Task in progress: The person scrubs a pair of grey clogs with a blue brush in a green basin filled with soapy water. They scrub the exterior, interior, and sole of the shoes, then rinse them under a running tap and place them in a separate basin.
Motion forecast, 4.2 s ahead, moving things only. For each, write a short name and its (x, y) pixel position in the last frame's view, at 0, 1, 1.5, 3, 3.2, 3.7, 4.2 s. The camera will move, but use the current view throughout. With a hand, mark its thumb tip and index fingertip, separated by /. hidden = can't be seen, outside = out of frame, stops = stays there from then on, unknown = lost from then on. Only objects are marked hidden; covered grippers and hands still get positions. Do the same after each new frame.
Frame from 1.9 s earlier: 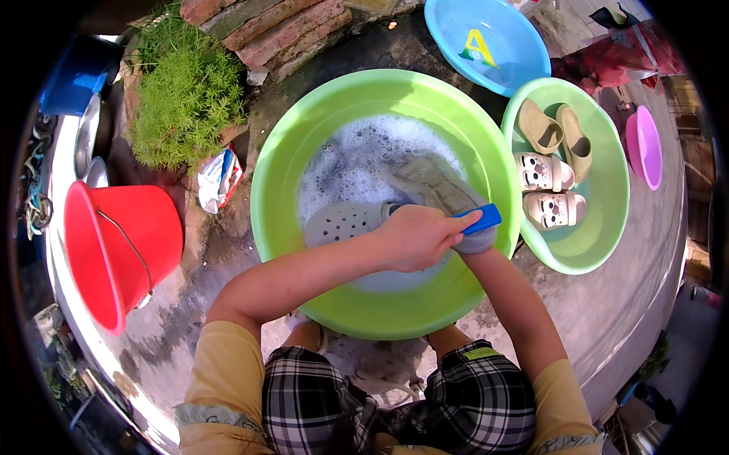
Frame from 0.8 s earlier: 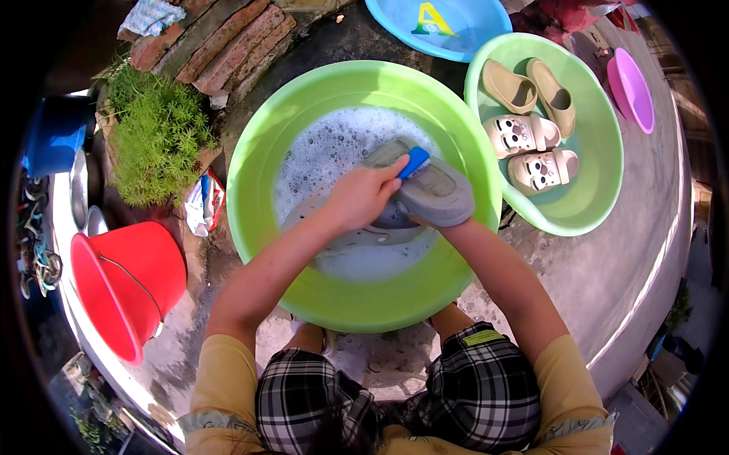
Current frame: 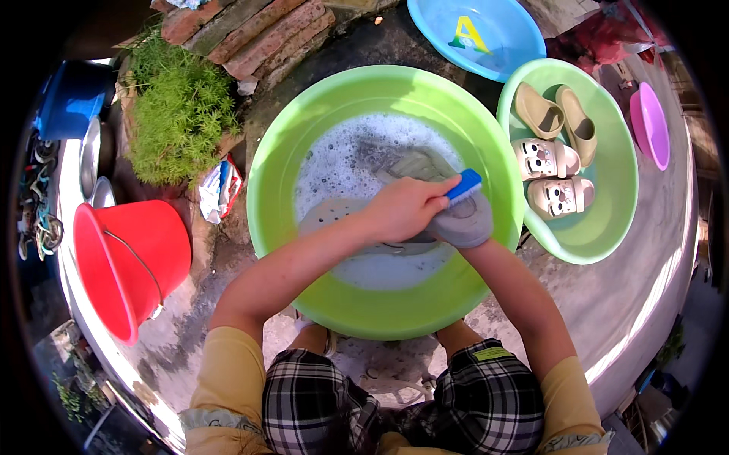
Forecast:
blue scrubbing brush: (460, 188) (470, 199) (442, 189) (362, 142) (443, 169) (365, 141) (449, 178)
grey clog: (444, 199) (436, 187) (441, 202) (447, 191) (458, 196) (463, 191) (448, 185)
left hand: (430, 187)/(440, 170) (442, 211)/(454, 187) (416, 206)/(428, 180) (347, 160)/(348, 143) (408, 174)/(414, 152) (362, 160)/(365, 138) (434, 193)/(444, 172)
right hand: (430, 207)/(424, 183) (423, 209)/(421, 175) (417, 208)/(404, 187) (415, 205)/(414, 201) (415, 207)/(414, 197) (428, 211)/(431, 186) (410, 212)/(405, 201)

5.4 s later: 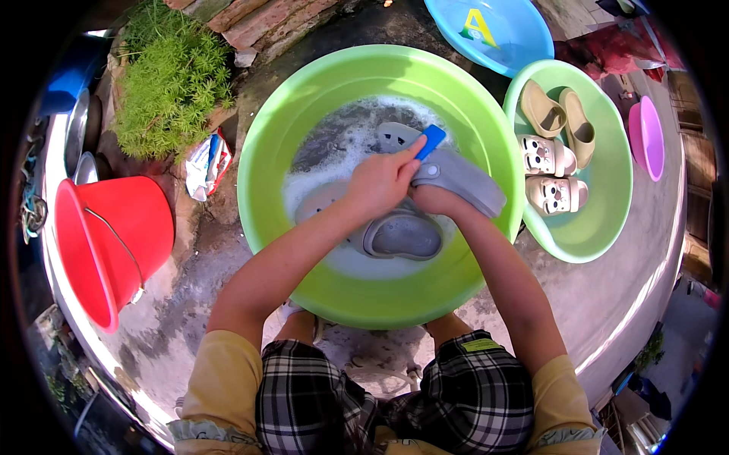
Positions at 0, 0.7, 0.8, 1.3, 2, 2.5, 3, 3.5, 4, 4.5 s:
blue scrubbing brush: (428, 142) (373, 118) (413, 141) (400, 133) (384, 123) (394, 130) (429, 179) (384, 137) (430, 185) (401, 150)
grey clog: (447, 173) (432, 173) (439, 171) (426, 174) (421, 196) (422, 197) (440, 174) (436, 198) (442, 197) (434, 199)
left hand: (401, 155)/(407, 133) (384, 142)/(377, 124) (396, 152)/(389, 129) (355, 155)/(354, 154) (373, 143)/(385, 121) (399, 161)/(394, 136) (421, 197)/(406, 161) (370, 158)/(373, 134) (422, 200)/(412, 167) (383, 162)/(389, 142)
right hand: (402, 191)/(402, 187) (424, 166)/(412, 153) (433, 164)/(419, 149) (453, 135)/(424, 144) (438, 158)/(417, 163) (434, 161)/(416, 161) (443, 160)/(435, 155) (443, 170)/(436, 166) (450, 169)/(440, 168) (434, 175)/(431, 170)

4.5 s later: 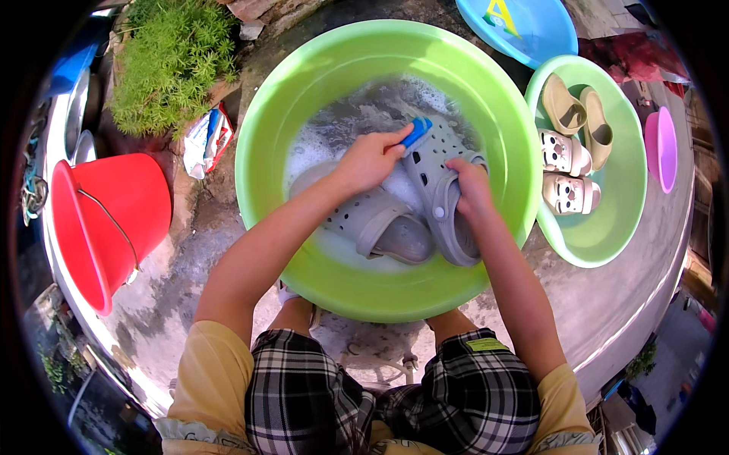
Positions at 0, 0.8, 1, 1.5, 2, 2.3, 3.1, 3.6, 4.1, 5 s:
blue scrubbing brush: (413, 133) (430, 144) (434, 148) (418, 118) (399, 86) (403, 124) (442, 138) (384, 91) (414, 117) (431, 125)
grey clog: (444, 187) (448, 172) (441, 171) (466, 178) (470, 156) (479, 146) (459, 141) (437, 156) (441, 146) (446, 140)
left hand: (392, 145)/(401, 124) (357, 125)/(356, 111) (423, 163)/(425, 136) (350, 125)/(351, 111) (389, 101)/(389, 83) (388, 129)/(395, 112) (419, 150)/(419, 116) (378, 124)/(381, 95) (406, 139)/(405, 115) (417, 130)/(409, 100)
right hand: (446, 161)/(443, 157) (417, 170)/(422, 159) (448, 135)/(427, 136) (425, 180)/(433, 156) (450, 168)/(456, 146) (482, 148)/(479, 134) (476, 120)/(447, 109) (481, 124)/(437, 114) (443, 127)/(432, 120) (463, 116)/(433, 109)

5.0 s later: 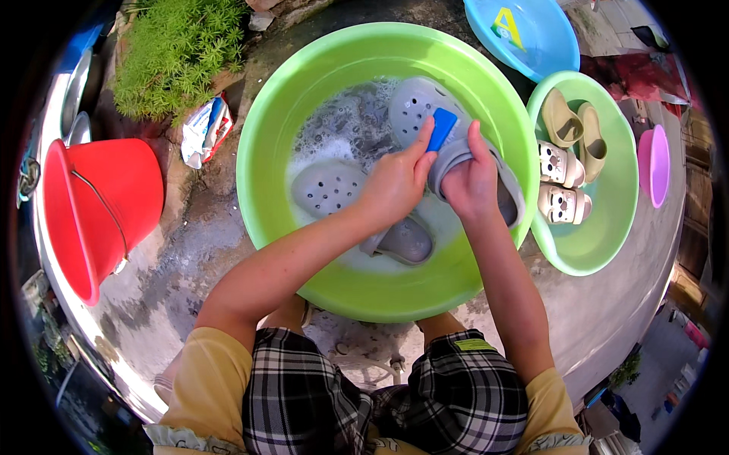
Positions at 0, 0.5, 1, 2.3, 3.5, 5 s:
blue scrubbing brush: (440, 130) (387, 62) (343, 53) (357, 101) (433, 121) (439, 124)
grey clog: (453, 146) (443, 155) (433, 133) (405, 156) (426, 154) (428, 158)
left hand: (426, 134)/(420, 104) (388, 93)/(380, 65) (347, 67)/(367, 75) (381, 122)/(349, 110) (420, 146)/(422, 114) (433, 154)/(437, 124)
right hand: (472, 124)/(443, 114) (487, 136)/(443, 121) (521, 137)/(460, 113) (430, 149)/(428, 148) (419, 175)/(415, 149) (455, 138)/(432, 136)

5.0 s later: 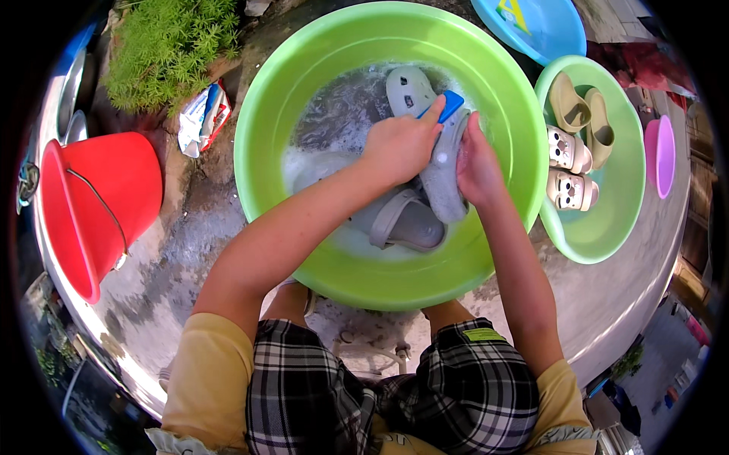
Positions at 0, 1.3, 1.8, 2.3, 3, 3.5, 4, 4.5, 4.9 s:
blue scrubbing brush: (447, 107) (440, 104) (452, 88) (389, 99) (444, 227) (353, 144) (338, 135) (341, 130) (337, 110)
grey clog: (435, 142) (467, 139) (473, 152) (456, 157) (437, 130) (423, 112) (411, 111) (403, 126) (406, 105)
left hand: (440, 138)/(444, 106) (422, 106)/(422, 92) (419, 118)/(428, 99) (376, 119)/(373, 99) (415, 214)/(449, 216) (331, 155)/(351, 136) (326, 147)/(333, 127) (331, 149)/(336, 126) (333, 131)/(330, 103)
right hand: (463, 121)/(439, 119) (463, 168)/(436, 150) (569, 129)/(555, 119) (468, 163)/(467, 147) (453, 154)/(462, 122) (428, 167)/(441, 109) (426, 169)/(435, 117) (416, 178)/(427, 126) (417, 157)/(449, 86)

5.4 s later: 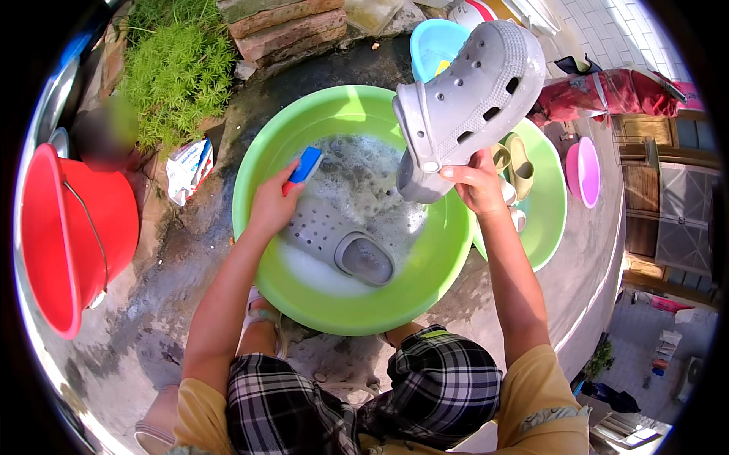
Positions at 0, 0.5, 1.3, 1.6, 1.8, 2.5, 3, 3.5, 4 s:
blue scrubbing brush: (304, 167) (302, 171) (298, 164) (297, 162) (290, 147) (269, 145) (229, 125) (216, 125) (258, 144)
grey clog: (467, 108) (482, 123) (410, 153) (413, 157) (449, 141) (422, 180) (301, 163) (283, 163) (312, 183)
grey clog: (337, 240) (337, 240) (337, 240) (337, 240) (337, 240) (337, 240) (337, 240) (352, 243) (374, 229)
left hand: (300, 187)/(297, 162) (300, 189)/(296, 164) (298, 183)/(291, 161) (297, 180)/(290, 159) (289, 168)/(281, 151) (293, 162)/(293, 156) (261, 140)/(259, 151) (252, 145)/(245, 153) (294, 179)/(276, 181)
right hand: (441, 173)/(452, 118) (505, 152)/(474, 119) (429, 215)/(431, 134) (432, 223)/(423, 145) (442, 211)/(443, 142) (456, 233)/(426, 183) (367, 228)/(371, 199) (340, 222)/(358, 215) (377, 202)/(384, 203)

